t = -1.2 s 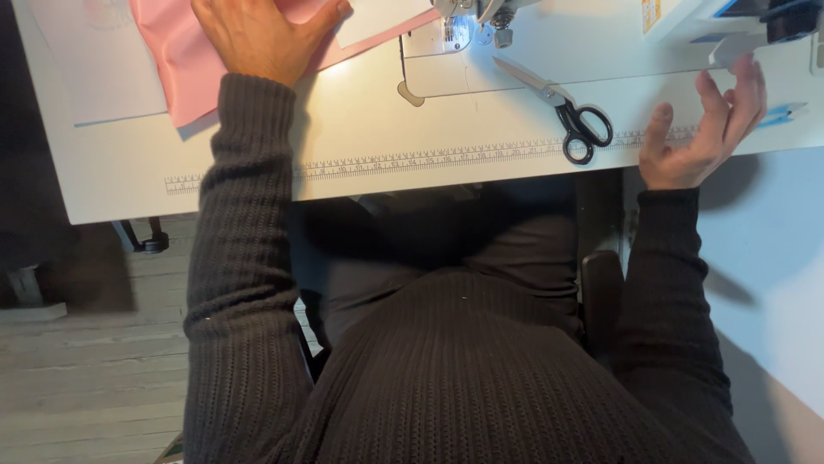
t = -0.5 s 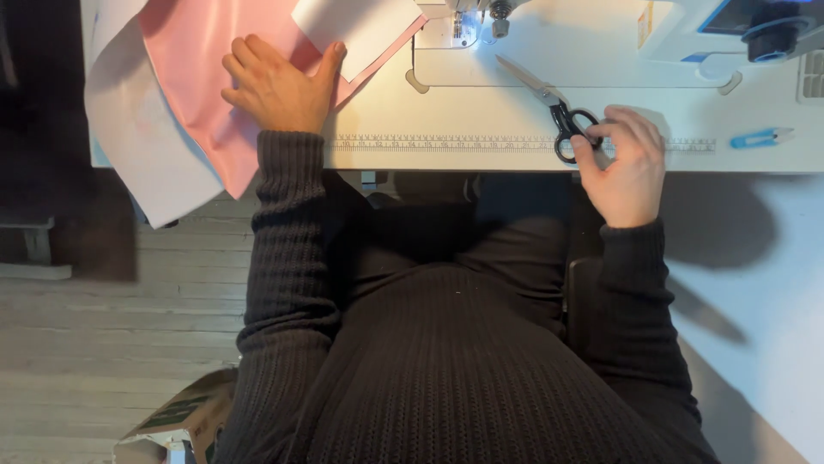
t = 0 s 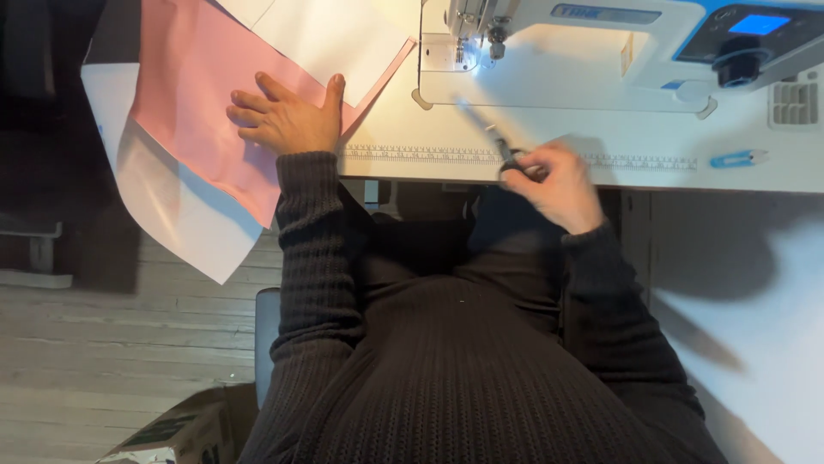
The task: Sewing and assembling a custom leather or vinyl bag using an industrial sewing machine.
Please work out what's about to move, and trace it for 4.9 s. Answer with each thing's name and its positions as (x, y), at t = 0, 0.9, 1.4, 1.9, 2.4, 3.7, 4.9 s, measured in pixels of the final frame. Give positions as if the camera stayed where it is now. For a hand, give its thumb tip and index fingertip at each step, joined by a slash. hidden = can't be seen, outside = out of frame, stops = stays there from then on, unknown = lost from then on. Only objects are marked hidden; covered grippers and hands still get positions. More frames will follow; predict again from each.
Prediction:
black-handled scissors: (497, 138) (426, 95) (555, 135) (613, 78) stops
pink and white printed vinyl bag: (238, 110) (232, 116) (240, 105) (226, 72) (284, 60) (317, 124) (432, 255)
left hand: (338, 78)/(253, 74) (333, 93)/(254, 95) (335, 129)/(257, 93) (248, 81)/(201, 50) (301, 89)/(311, 86) (235, 83)/(300, 62) (404, 247)/(370, 177)
right hand: (512, 174)/(529, 160) (448, 89)/(433, 130) (565, 169)/(579, 147) (490, 104)/(496, 89) (417, 79)/(435, 35) (374, 100)/(375, 89) (435, 39)/(410, 61)

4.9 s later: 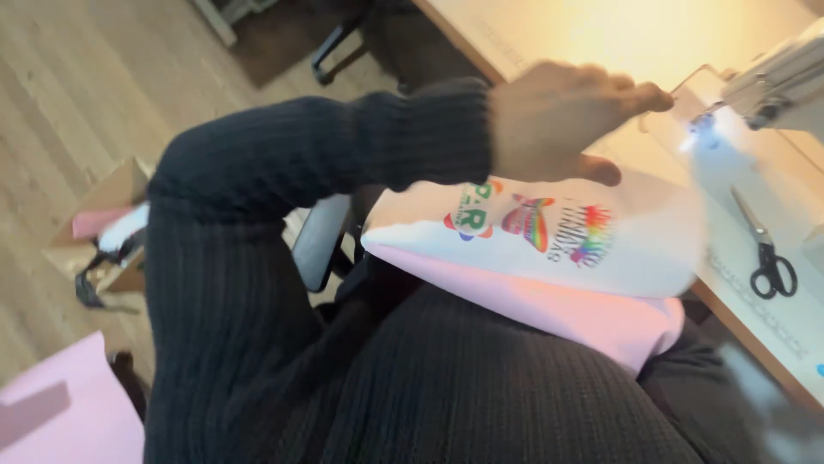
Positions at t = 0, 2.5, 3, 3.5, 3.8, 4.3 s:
pink and white printed vinyl bag: (541, 251) (674, 307) (630, 277) (578, 269) (594, 264) (585, 247)
left hand: (619, 189)/(645, 127) (511, 267)/(526, 251) (564, 281)/(591, 261) (513, 235)/(524, 217) (566, 250)/(587, 229) (587, 256)/(592, 225)
right hand: (718, 105)/(675, 108) outside (598, 307)/(628, 286) (612, 285)/(633, 275) (613, 275)/(642, 268) (643, 285)/(670, 270)

